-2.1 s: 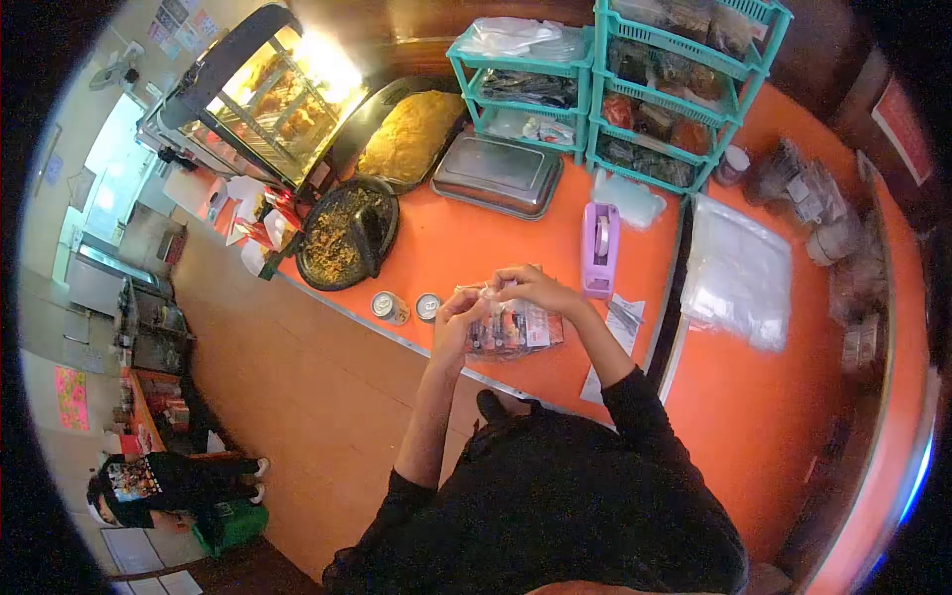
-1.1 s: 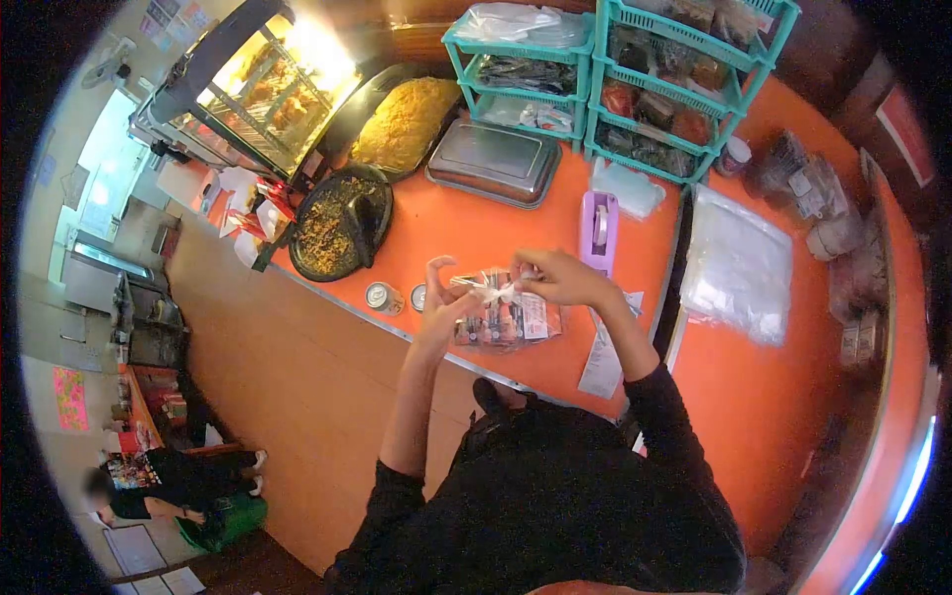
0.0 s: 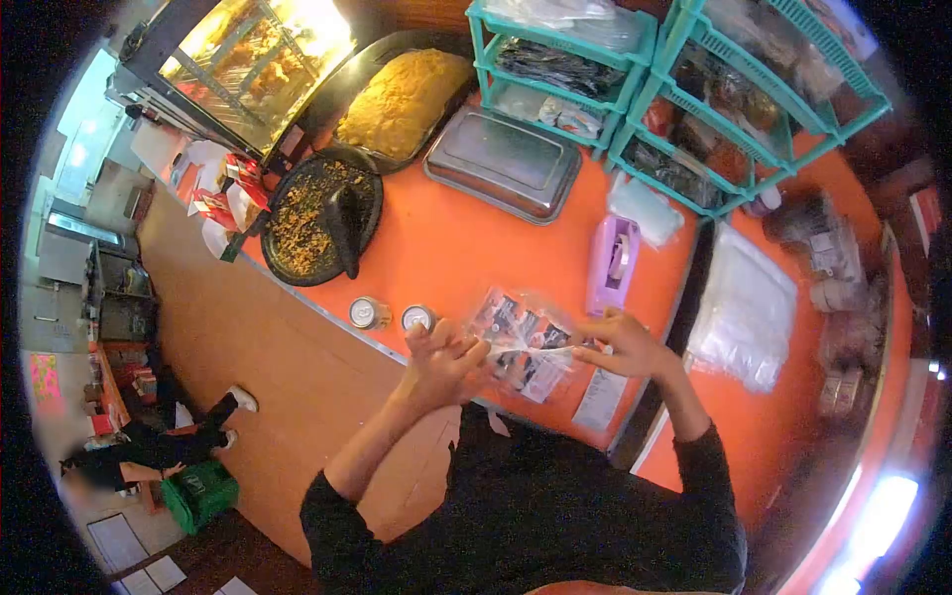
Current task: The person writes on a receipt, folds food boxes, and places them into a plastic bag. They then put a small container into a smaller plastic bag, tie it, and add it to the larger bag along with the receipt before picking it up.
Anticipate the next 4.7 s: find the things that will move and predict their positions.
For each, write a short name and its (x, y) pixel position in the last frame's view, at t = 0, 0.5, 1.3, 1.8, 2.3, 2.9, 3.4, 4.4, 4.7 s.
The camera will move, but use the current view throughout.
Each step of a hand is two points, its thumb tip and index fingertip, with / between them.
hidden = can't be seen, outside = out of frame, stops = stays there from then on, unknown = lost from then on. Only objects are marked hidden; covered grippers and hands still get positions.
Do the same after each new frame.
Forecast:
clear plastic bag of food boxes: (521, 347) (528, 352) (526, 359) (548, 354) (536, 344) (546, 366) (545, 371) (545, 370) (541, 364)
thin white zip tie: hidden hidden hidden hidden hidden (546, 317) (542, 310) (542, 314) (562, 305)
left hand: (487, 366)/(482, 352) (490, 365)/(490, 349) (549, 372)/(554, 365) (534, 344)/(551, 330) (532, 328)/(542, 315) (515, 335)/(521, 328) (533, 320)/(534, 310) (538, 323)/(539, 313) (553, 332)/(545, 324)
right hand: (576, 357)/(582, 354) (582, 362)/(583, 367) (544, 370)/(550, 351) (789, 197)/(792, 199) (693, 289)/(690, 283) (560, 319)/(555, 309) (554, 307)/(556, 295) (549, 318)/(550, 313) (580, 283)/(579, 279)

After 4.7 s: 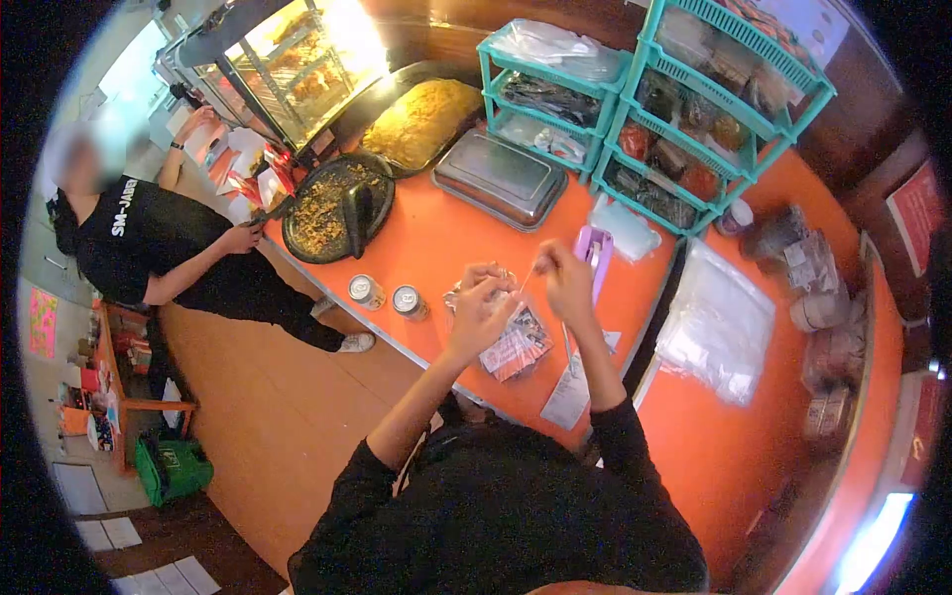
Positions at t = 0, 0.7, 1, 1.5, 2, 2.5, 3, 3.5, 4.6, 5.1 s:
clear plastic bag of food boxes: (506, 333) (499, 322) (488, 299) (487, 261) (487, 261) (487, 261) (487, 261) (489, 258) (692, 469) (676, 460)
white paper receipt: (574, 384) (574, 384) (574, 384) (574, 384) (574, 384) (577, 381) (523, 343) (484, 281) (711, 478) (707, 463)
small silver-topped can: (366, 292) (366, 292) (366, 292) (366, 292) (366, 292) (366, 292) (366, 292) (366, 292) (375, 289) (468, 311)
small silver-topped can: (409, 302) (409, 302) (409, 302) (409, 302) (409, 302) (409, 302) (409, 302) (409, 302) (407, 306) (486, 351)
thin white zip tie: (527, 278) (531, 294) (525, 267) hidden hidden hidden hidden hidden (783, 479) hidden
thin pen: (569, 341) (569, 341) (569, 341) (569, 341) (572, 355) (530, 318) stops
left hand: (514, 295)/(509, 290) (471, 324)/(455, 302) (455, 288)/(477, 286) (550, 325)/(559, 334) (576, 313)/(570, 314) (555, 340)/(554, 336) (455, 311)/(457, 314) (447, 283)/(443, 279) (424, 318)/(399, 294) (490, 363)/(482, 331)
right hand: (542, 259)/(542, 256) (557, 306)/(546, 301) (542, 323)/(537, 312) (588, 309)/(591, 315) (589, 393)/(591, 396) (603, 372)/(608, 377) (542, 343)/(551, 354) (522, 273)/(532, 262) (761, 487)/(752, 471) (823, 379)/(828, 361)

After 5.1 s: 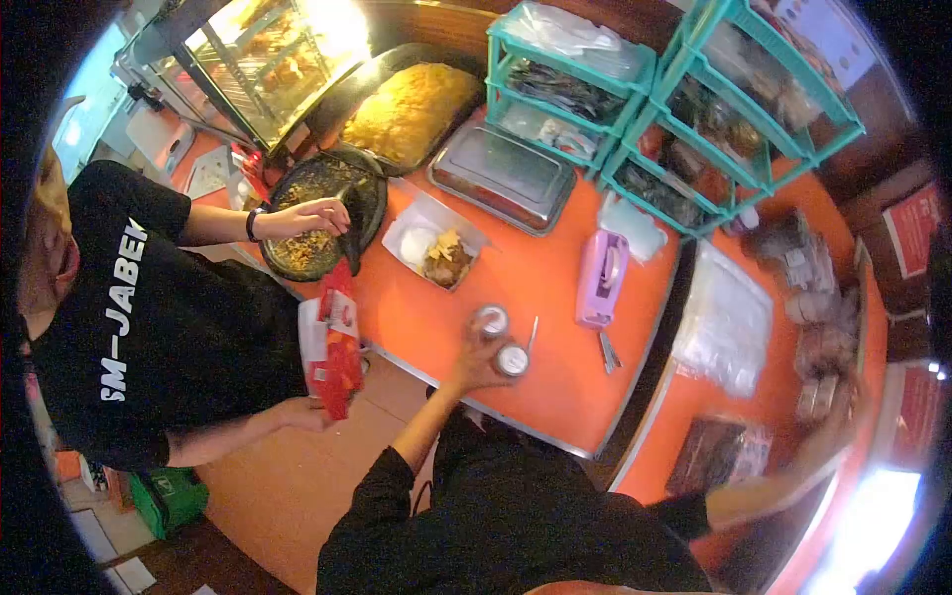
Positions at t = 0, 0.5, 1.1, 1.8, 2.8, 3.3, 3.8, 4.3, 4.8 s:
small silver-topped can: (491, 323) (526, 315) (524, 319) stops
small silver-topped can: (510, 361) (541, 357) (541, 361) stops
left hand: (515, 373)/(506, 342) (539, 367)/(540, 331) (540, 369)/(540, 332) (539, 368)/(539, 331) (541, 366)/(540, 327) (539, 368)/(541, 330) (541, 365)/(540, 328) (540, 369)/(539, 332) (540, 372)/(540, 337)
right hand: (840, 387)/(843, 370) (526, 138)/(524, 137) (520, 133)/(520, 124) (538, 132)/(531, 127) (526, 125)/(525, 120) (512, 125)/(508, 117) (523, 123)/(522, 113) (519, 127)/(522, 129) (520, 124)/(533, 113)

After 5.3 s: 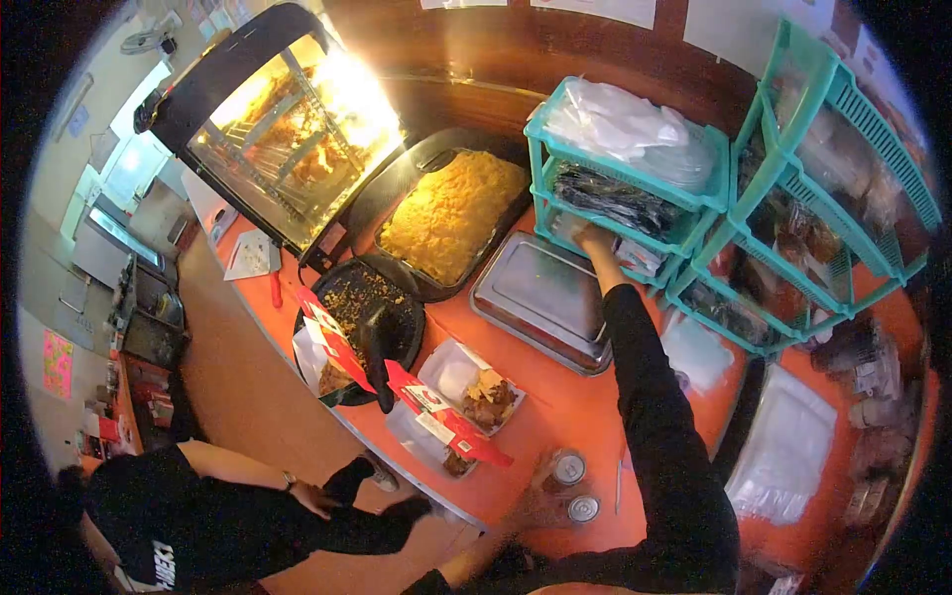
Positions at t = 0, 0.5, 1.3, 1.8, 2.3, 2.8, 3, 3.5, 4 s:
small clear plastic bag: hidden (561, 244) (565, 241) (568, 240) (598, 293) (613, 513) (600, 541) (568, 573) (556, 565)
left hand: (550, 493)/(531, 469) (583, 290)/(575, 277) (544, 221)/(572, 241) (542, 228)/(570, 234) (570, 231)/(611, 238) (609, 511)/(632, 475) (600, 564)/(619, 533) (551, 571)/(555, 567) (536, 548)/(529, 537)
right hand: (572, 230)/(585, 213) (570, 221)/(575, 214) (581, 231)/(582, 232) (587, 228)/(584, 231) (635, 308)/(635, 303) (661, 482)/(684, 444) (614, 524)/(616, 511) (583, 563)/(587, 564) (553, 556)/(553, 561)

